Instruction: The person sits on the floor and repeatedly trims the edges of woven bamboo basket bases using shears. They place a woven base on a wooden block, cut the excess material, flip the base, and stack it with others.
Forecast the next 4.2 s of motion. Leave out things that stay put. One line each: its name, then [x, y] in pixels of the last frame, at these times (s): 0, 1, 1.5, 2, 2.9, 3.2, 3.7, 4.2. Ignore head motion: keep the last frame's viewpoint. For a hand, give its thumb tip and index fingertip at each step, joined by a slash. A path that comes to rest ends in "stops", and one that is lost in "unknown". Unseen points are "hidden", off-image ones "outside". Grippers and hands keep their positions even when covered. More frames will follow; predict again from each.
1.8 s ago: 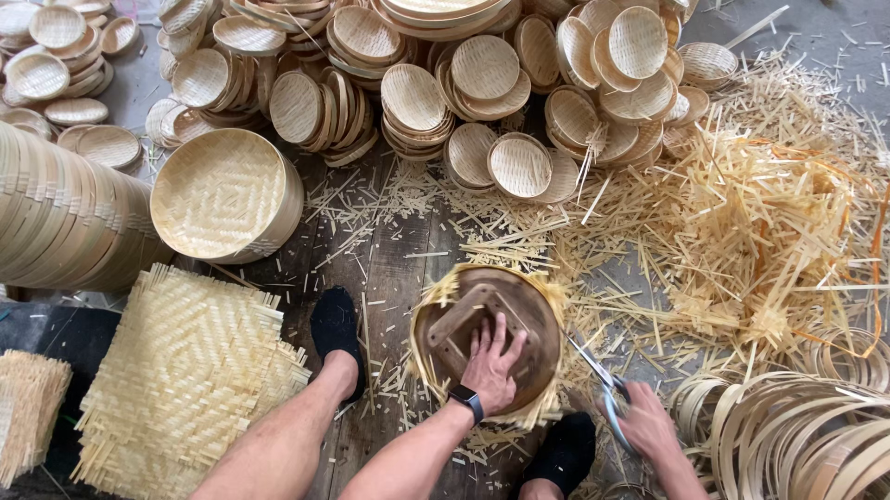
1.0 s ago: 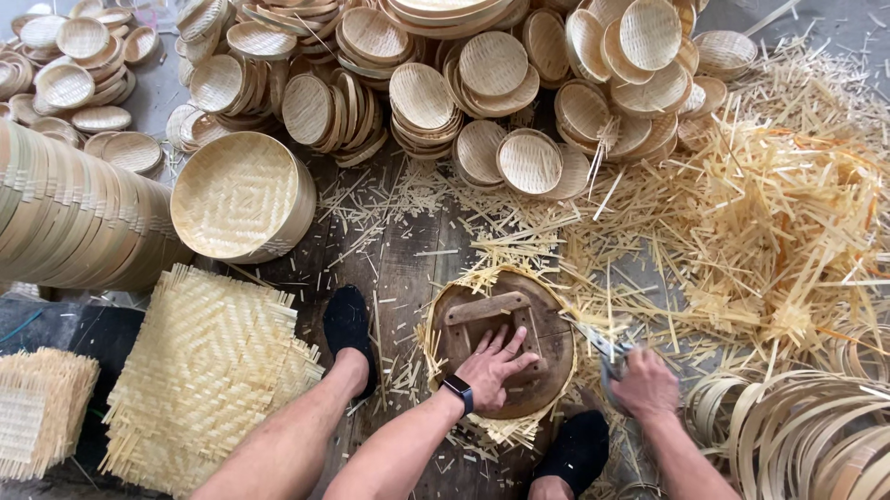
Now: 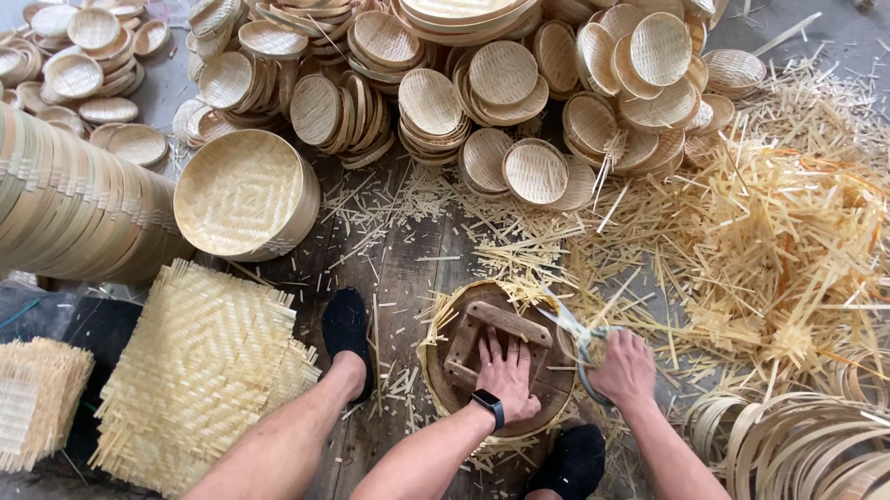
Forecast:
metal shears: [581, 337] [586, 336] [577, 327] [596, 338] [606, 335] [577, 325] [581, 324] [593, 326]
round wooden mold block: [498, 356] [496, 359] [486, 351] [492, 346] [484, 334] [485, 340] [490, 339] [494, 339]
round woven bamboo tray: [498, 358] [495, 361] [484, 351] [491, 346] [485, 333] [485, 339] [490, 339] [494, 339]
left hand: [535, 401]/[523, 339] [491, 424]/[525, 360] [535, 374]/[505, 312] [521, 394]/[528, 330] [522, 366]/[490, 317] [537, 378]/[504, 323] [521, 402]/[512, 337] [495, 417]/[518, 353]
right hand: [593, 361]/[619, 340] [604, 343]/[614, 338] [602, 338]/[608, 332] [617, 350]/[624, 353] [605, 351]/[616, 337] [588, 340]/[596, 325] [585, 343]/[606, 330] [609, 341]/[618, 342]

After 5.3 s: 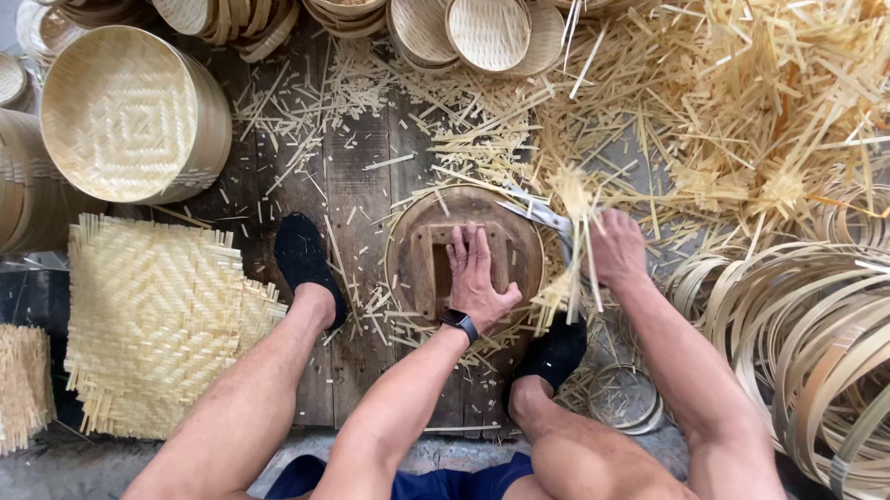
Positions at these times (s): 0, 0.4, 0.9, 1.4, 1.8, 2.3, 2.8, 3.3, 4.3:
metal shears: [553, 221] [571, 230] [614, 187] [647, 227] stops
round wooden mold block: [464, 261] [472, 260] [469, 253] [486, 290] [484, 296] [477, 290] [479, 251] [480, 236] [556, 300]
round woven bamboo tray: [464, 261] [472, 260] [469, 253] [482, 290] [481, 297] [478, 291] [480, 252] [480, 239] [465, 243]
left hand: [513, 286]/[478, 226] [509, 306]/[500, 238] [500, 310]/[504, 243] [524, 223]/[515, 216] [522, 223]/[505, 218] [444, 224]/[434, 223] [418, 296]/[414, 295] [458, 308]/[452, 306] [410, 287]/[401, 245]
right hand: [594, 245]/[599, 222] [587, 241]/[605, 234] [617, 222]/[628, 224] [549, 275]/[548, 279] [551, 281]/[552, 281] [551, 300]/[550, 300] [544, 295]/[542, 295] [547, 274]/[548, 273] [614, 294]/[584, 281]

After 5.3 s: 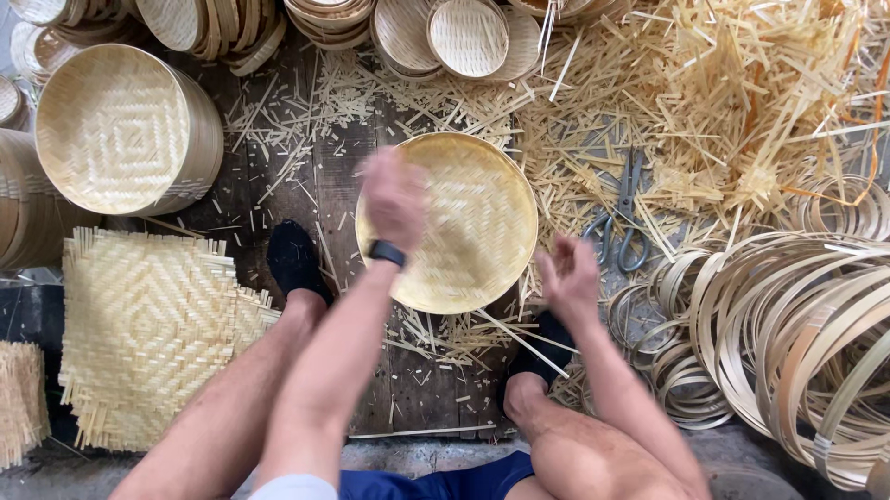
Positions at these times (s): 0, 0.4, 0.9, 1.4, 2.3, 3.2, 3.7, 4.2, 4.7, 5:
round woven bamboo tray: [448, 222] [437, 228] [435, 203] [145, 126] [104, 144] stops
square woven bamboo mat: [150, 336] [150, 336] [150, 336] [150, 336] [150, 336] [150, 336] [150, 336] [154, 377] [154, 369] [111, 367]
left hand: [415, 169]/[397, 149] [519, 271]/[505, 239] [471, 289]/[475, 263] [204, 214]/[207, 194] [173, 196]/[178, 182] [136, 222]/[125, 203] [237, 373]/[182, 362] [235, 351]/[179, 342] [233, 361]/[205, 360] [165, 388]/[169, 389]
right hand: [540, 253]/[557, 245] [516, 191]/[523, 194] [565, 270]/[580, 254] [633, 257]/[675, 249] [561, 296]/[565, 286] [561, 295]/[566, 284] [549, 304]/[552, 293] [552, 306]/[558, 297] [550, 303]/[554, 293] [547, 299]/[552, 290]

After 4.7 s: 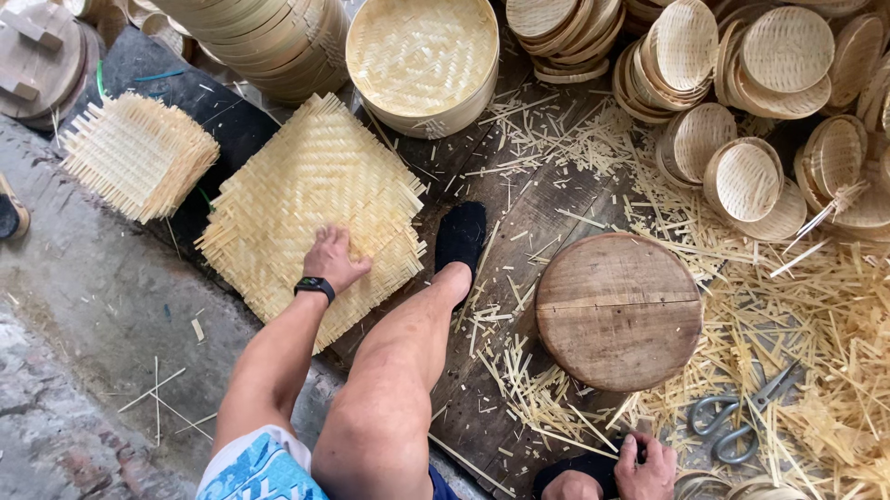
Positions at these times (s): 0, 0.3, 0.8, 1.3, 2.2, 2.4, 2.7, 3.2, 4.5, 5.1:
square woven bamboo mat: [313, 215] [303, 190] [541, 173] [622, 314] [653, 346] [615, 317] [616, 323] [606, 305] [599, 310] [599, 310]
thin bamboo hoop: hidden hidden hidden hidden hidden hidden hidden hidden [881, 439] [734, 325]
left hand: [362, 258]/[343, 240] [317, 236]/[317, 239] [455, 261]/[470, 256] [553, 286]/[548, 259] [597, 359]/[590, 363] [560, 277]/[550, 272] [550, 283]/[540, 272] [570, 274]/[565, 230] [699, 295]/[725, 320] [604, 256]/[614, 271]
right hand: [627, 435]/[635, 431] [627, 431]/[635, 427] [665, 410]/[656, 405] [663, 372]/[670, 372] [592, 352]/[621, 326] [591, 358]/[621, 332] [670, 412]/[716, 397] outside outside [870, 429]/[870, 402]

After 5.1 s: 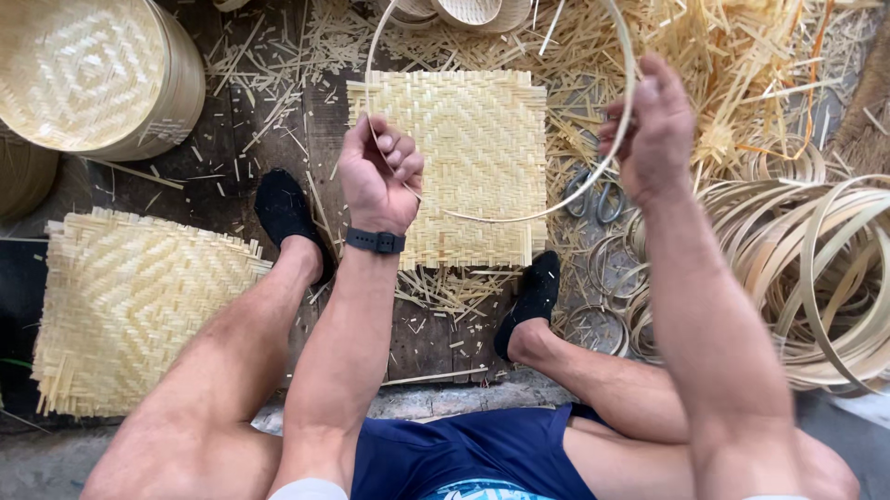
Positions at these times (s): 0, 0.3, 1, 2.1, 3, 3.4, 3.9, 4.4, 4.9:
square woven bamboo mat: [452, 167] [452, 167] [452, 167] [452, 167] [457, 146] [455, 139] [455, 150] [455, 148] [433, 135]
thin bamboo hoop: [501, 86] [455, 132] [438, 133] [443, 153] [452, 136] [453, 130] [456, 141] [456, 146] [434, 137]
left hand: [363, 118]/[380, 125] [346, 127]/[354, 129] [356, 144]/[352, 140] [365, 161]/[359, 160] [436, 66]/[437, 58] [446, 60]/[442, 67] [445, 67]/[427, 88] [405, 62]/[395, 86] [344, 113]/[340, 117]
right hand: [642, 83]/[633, 60] [555, 127]/[557, 97] [516, 142]/[523, 134] [522, 159]/[527, 153] [410, 231]/[413, 179] [459, 91]/[465, 63] [498, 54]/[498, 69] [510, 83]/[510, 107] [536, 90]/[540, 102]

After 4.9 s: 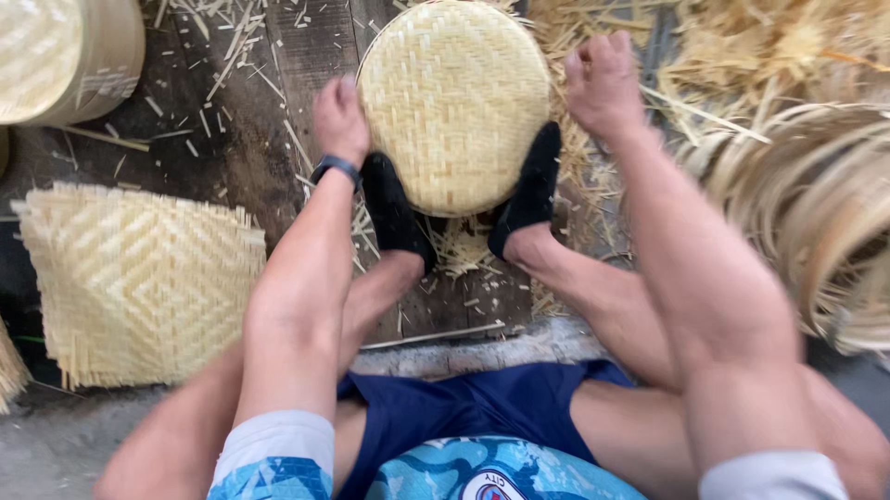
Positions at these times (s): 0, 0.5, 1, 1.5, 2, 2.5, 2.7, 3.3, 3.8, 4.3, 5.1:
metal shears: [655, 113] [655, 113] [655, 113] [655, 113] [645, 128] [591, 186] [565, 159] [578, 153] [561, 153] [549, 160] [571, 150]
round wooden mold block: hidden hidden hidden [472, 171] [474, 159] [453, 158] [460, 163] [457, 167] [455, 174] [459, 177] [456, 170]
square woven bamboo mat: [455, 106] [478, 139] [470, 126] [473, 172] [477, 161] [456, 160] [463, 166] [459, 169] [455, 174] [460, 176] [457, 169]
thin bamboo hoop: [455, 111] [478, 145] [470, 130] [473, 172] [477, 161] [456, 160] [463, 166] [459, 169] [455, 174] [460, 176] [456, 169]
left hand: [349, 75]/[346, 77] [333, 127]/[342, 148] [339, 126]/[363, 124] [396, 145]/[369, 136] [531, 141]/[450, 107] [499, 194]/[490, 123] [496, 209]/[504, 138] [480, 225]/[512, 164] [517, 199]/[473, 152] [510, 220]/[482, 158] [491, 234]/[484, 170]
right hand: [587, 47]/[591, 61] [640, 166]/[647, 159] [605, 112]/[571, 121] [570, 144]/[558, 146] [617, 168]/[649, 161] [582, 203]/[607, 186] [565, 185]/[597, 171] [573, 162]/[602, 157] [566, 169]/[600, 156] [564, 192]/[592, 178] [581, 163]/[600, 153]

